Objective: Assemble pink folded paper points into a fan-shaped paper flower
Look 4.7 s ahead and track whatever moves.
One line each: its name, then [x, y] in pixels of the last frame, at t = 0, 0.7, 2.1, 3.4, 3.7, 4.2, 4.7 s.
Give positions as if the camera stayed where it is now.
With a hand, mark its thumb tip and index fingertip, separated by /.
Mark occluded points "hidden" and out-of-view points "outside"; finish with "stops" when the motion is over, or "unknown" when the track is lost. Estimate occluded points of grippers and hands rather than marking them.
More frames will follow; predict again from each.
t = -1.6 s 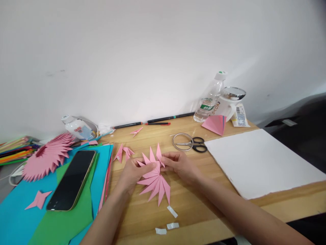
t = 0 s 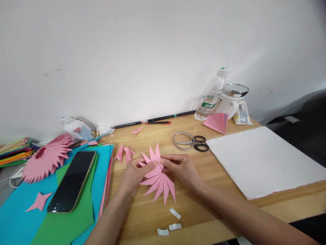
pink fan-shaped paper flower: [159, 179] [161, 178] [164, 187] [162, 198] [162, 201] [161, 202] [162, 204]
pink folded paper point: [158, 155] [159, 154] [154, 162] [153, 169] [154, 171] stops
left hand: [159, 163]/[157, 164] [161, 162]/[158, 164] [158, 169]/[155, 172] [161, 177]/[156, 181] [162, 179]/[157, 183] [161, 180]/[158, 180] [162, 181]/[154, 184]
right hand: [161, 161]/[157, 156] [161, 161]/[159, 160] [159, 177]/[160, 169] [161, 174]/[157, 176] [161, 177]/[157, 179] [160, 177]/[159, 180] [162, 179]/[161, 184]

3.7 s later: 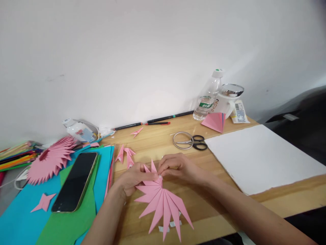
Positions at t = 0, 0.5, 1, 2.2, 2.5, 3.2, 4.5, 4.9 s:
pink fan-shaped paper flower: [162, 198] [161, 199] [162, 201] [162, 199] [161, 197] [162, 199] [161, 218] [150, 222]
pink folded paper point: [154, 169] [154, 170] [155, 171] [154, 170] [154, 170] [154, 169] [156, 175] [152, 185]
pink folded paper point: [129, 159] [129, 159] [129, 159] [129, 159] [129, 159] [129, 159] [129, 159] [145, 156]
left hand: [162, 177]/[157, 182] [161, 178]/[158, 179] [162, 179]/[154, 182] [162, 179]/[157, 182] [160, 178]/[155, 180] [161, 179]/[155, 183] [161, 191]/[154, 191] [152, 206]/[151, 203]

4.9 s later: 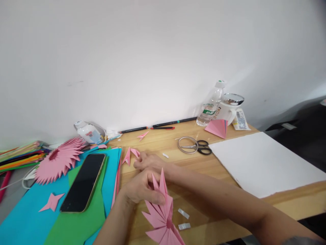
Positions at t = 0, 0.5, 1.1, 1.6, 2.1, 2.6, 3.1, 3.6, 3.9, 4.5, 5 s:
pink fan-shaped paper flower: [163, 219] [172, 183] [174, 188] [173, 187] [172, 190] [174, 191] [173, 191] [171, 190] [172, 190] [172, 191] [172, 187]
pink folded paper point: [163, 184] [158, 160] hidden hidden hidden hidden hidden hidden hidden hidden hidden
pink folded paper point: [154, 157] [176, 152] [172, 159] [170, 162] [169, 164] [172, 156] [169, 165] [168, 166] [168, 166] [167, 165] [168, 163]
left hand: [166, 202]/[162, 202] [166, 165]/[161, 174] [172, 172]/[166, 180] [170, 170]/[166, 177] [170, 172]/[167, 178] [171, 172]/[163, 181] [171, 174]/[166, 180] [171, 174]/[163, 181] [171, 175]/[164, 180] [172, 174]/[160, 181] [170, 172]/[162, 180]
right hand: [140, 176]/[137, 168] [177, 150]/[174, 150] [173, 160]/[173, 159] [173, 171]/[168, 166] [172, 171]/[169, 166] [172, 161]/[171, 160] [172, 168]/[168, 167] [171, 172]/[168, 169] [172, 171]/[168, 168] stops

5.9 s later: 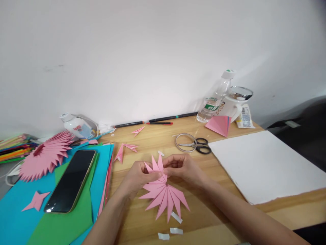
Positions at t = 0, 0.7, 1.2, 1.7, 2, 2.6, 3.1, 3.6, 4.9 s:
pink fan-shaped paper flower: [164, 192] [165, 186] [165, 185] [165, 186] [166, 185] [165, 186] [163, 190] [161, 194] [160, 195]
left hand: [163, 174]/[159, 181] [163, 170]/[158, 178] [164, 168]/[159, 173] [164, 167]/[154, 174] [163, 165]/[157, 172] [163, 167]/[157, 175] [162, 170]/[158, 175] [163, 174]/[155, 179] [161, 175]/[153, 180]
right hand: [164, 173]/[162, 168] [165, 174]/[162, 166] [164, 174]/[162, 167] [161, 174]/[162, 167] [161, 174]/[167, 174] [161, 177]/[166, 174] [164, 169]/[160, 171] [164, 175]/[162, 177] [164, 176]/[167, 178]

